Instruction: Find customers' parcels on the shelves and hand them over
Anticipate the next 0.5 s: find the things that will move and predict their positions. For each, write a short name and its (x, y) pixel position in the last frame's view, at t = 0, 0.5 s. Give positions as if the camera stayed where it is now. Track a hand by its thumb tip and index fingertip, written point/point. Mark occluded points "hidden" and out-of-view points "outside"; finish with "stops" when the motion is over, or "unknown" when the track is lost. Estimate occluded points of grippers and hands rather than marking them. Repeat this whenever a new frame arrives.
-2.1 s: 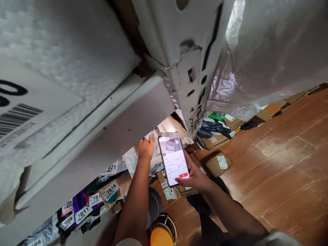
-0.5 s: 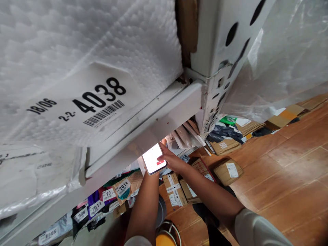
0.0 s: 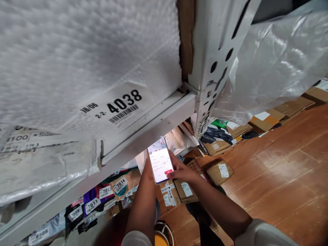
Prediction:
smartphone: (160, 160) (186, 177)
right hand: (167, 178)/(160, 151) (198, 196)/(188, 167)

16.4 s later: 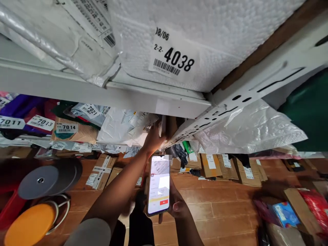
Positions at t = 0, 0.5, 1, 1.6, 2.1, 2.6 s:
smartphone: (159, 185) (159, 162) (157, 136) stops
white plastic mailer with shipping label: (145, 127) (135, 126) stops
left hand: (163, 135)/(161, 122) (148, 133)/(149, 125) (150, 134)/(148, 133) stops
right hand: (173, 208)/(162, 171) (166, 167)/(163, 153) (165, 136)/(159, 129) (166, 135)/(160, 130) (152, 150)/(159, 133) (152, 150)/(159, 133)

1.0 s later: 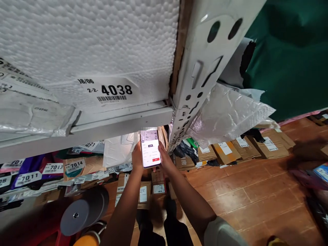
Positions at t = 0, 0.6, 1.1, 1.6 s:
right hand: (158, 145)/(152, 139) (158, 144)/(153, 140) (149, 163)/(152, 144) (149, 164)/(153, 143)

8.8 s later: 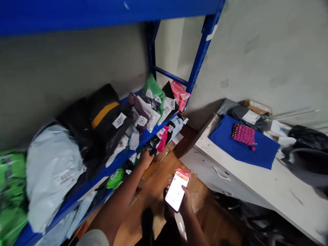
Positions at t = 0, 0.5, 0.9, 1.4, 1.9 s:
smartphone: (177, 190) (179, 150) (167, 146) (163, 145) (159, 138)
left hand: (154, 156)/(151, 152) (153, 138)/(150, 139) (151, 140)/(147, 139) (157, 140)/(157, 137) (152, 139)/(148, 141)
right hand: (184, 188)/(176, 181) (178, 147)/(175, 146) (164, 145)/(163, 144) (162, 145)/(160, 142) (158, 141)/(159, 134)

